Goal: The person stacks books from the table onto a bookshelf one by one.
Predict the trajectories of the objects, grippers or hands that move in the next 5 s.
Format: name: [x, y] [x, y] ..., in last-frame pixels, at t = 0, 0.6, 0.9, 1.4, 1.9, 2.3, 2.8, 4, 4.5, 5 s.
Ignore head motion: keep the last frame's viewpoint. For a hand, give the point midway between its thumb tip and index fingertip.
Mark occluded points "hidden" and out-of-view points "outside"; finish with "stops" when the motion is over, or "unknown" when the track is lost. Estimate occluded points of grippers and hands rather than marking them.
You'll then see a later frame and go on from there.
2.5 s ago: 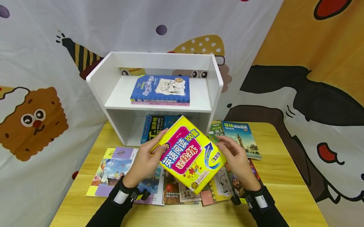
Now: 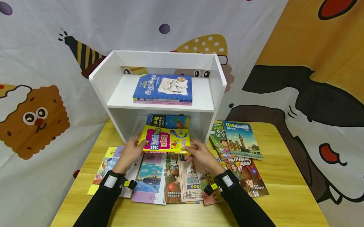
bright yellow English reading workbook: [165, 140] [168, 141] [170, 139] [168, 134] [168, 130] [169, 129] [170, 129] [172, 126] stops
purple and white book titled 逆行的鱼: [115, 163] [115, 163] [115, 163] [115, 163] [115, 163] [115, 163] [115, 163] [115, 163] [128, 171] [127, 169]
left hand: [145, 137] [152, 149] [152, 150] [150, 145] [150, 145] [148, 143] [147, 143] [130, 146] [120, 160] [121, 159]
right hand: [190, 142] [186, 147] [185, 147] [184, 145] [185, 144] [186, 145] [185, 142] [196, 151] [198, 160] [197, 159]

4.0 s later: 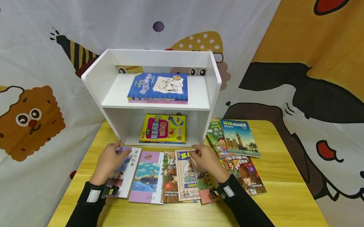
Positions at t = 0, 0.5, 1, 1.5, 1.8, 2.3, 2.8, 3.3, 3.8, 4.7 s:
purple and white book titled 逆行的鱼: [123, 172] [120, 172] [120, 170] [120, 164] [127, 156] [152, 153] [161, 152] [164, 155] [164, 161] [157, 142]
left hand: [126, 146] [116, 161] [117, 159] [117, 152] [124, 145] [148, 144] [153, 146] [141, 135] [151, 141] [132, 131]
right hand: [192, 150] [195, 159] [194, 158] [188, 159] [180, 158] [167, 154] [175, 150] [180, 147] [179, 150] [195, 136]

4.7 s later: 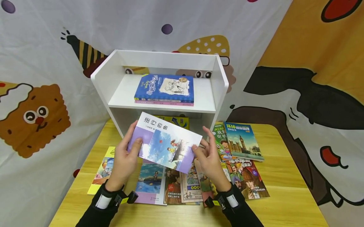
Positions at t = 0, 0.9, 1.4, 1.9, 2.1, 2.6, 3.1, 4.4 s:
purple and white book titled 逆行的鱼: [164, 143] [163, 132] [164, 110] [164, 105] [164, 103] [164, 94] [164, 90] [164, 86]
left hand: [140, 131] [137, 127] [140, 110] [140, 109] [140, 108] [142, 105] [144, 100] [142, 97]
right hand: [201, 138] [195, 135] [196, 109] [195, 104] [195, 106] [191, 104] [190, 99] [191, 97]

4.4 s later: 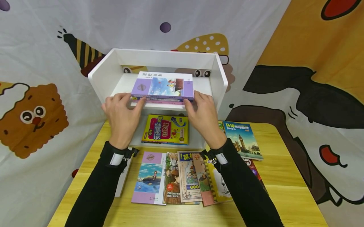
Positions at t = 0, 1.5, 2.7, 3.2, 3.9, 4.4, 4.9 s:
blue geography book with Big Ben cover: [243, 139] [243, 139] [245, 135] [253, 134] [195, 159] [188, 155] [177, 140]
left hand: [140, 96] [160, 162] [160, 162] [161, 155] [176, 143] [171, 140] [154, 134]
right hand: [190, 96] [260, 143] [266, 142] [268, 147] [223, 156] [219, 148] [217, 146]

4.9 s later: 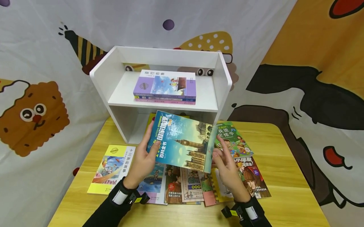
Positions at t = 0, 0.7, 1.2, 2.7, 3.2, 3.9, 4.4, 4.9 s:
blue geography book with Big Ben cover: [182, 141] [174, 147] [170, 139] [167, 136] [167, 132] [168, 129] stops
left hand: [157, 133] [155, 139] [151, 133] [150, 145] [150, 144] [149, 143] stops
right hand: [220, 147] [201, 149] [195, 138] [187, 143] [187, 141] [187, 138] stops

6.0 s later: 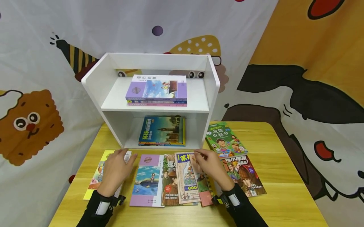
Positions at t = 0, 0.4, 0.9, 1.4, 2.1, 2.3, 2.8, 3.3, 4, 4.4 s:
yellow and white book titled 十三岁的故事: [100, 172] [100, 172] [100, 172] [112, 170] [128, 161] [136, 160] [139, 157] [158, 158] [162, 157] [151, 140]
left hand: [132, 153] [118, 161] [104, 171] [107, 163] [129, 154] [136, 153] [141, 151] [135, 141] [146, 143] [133, 135]
right hand: [196, 153] [196, 157] [195, 159] [193, 159] [167, 161] [161, 166] [167, 158] [185, 149] [190, 143] [197, 136]

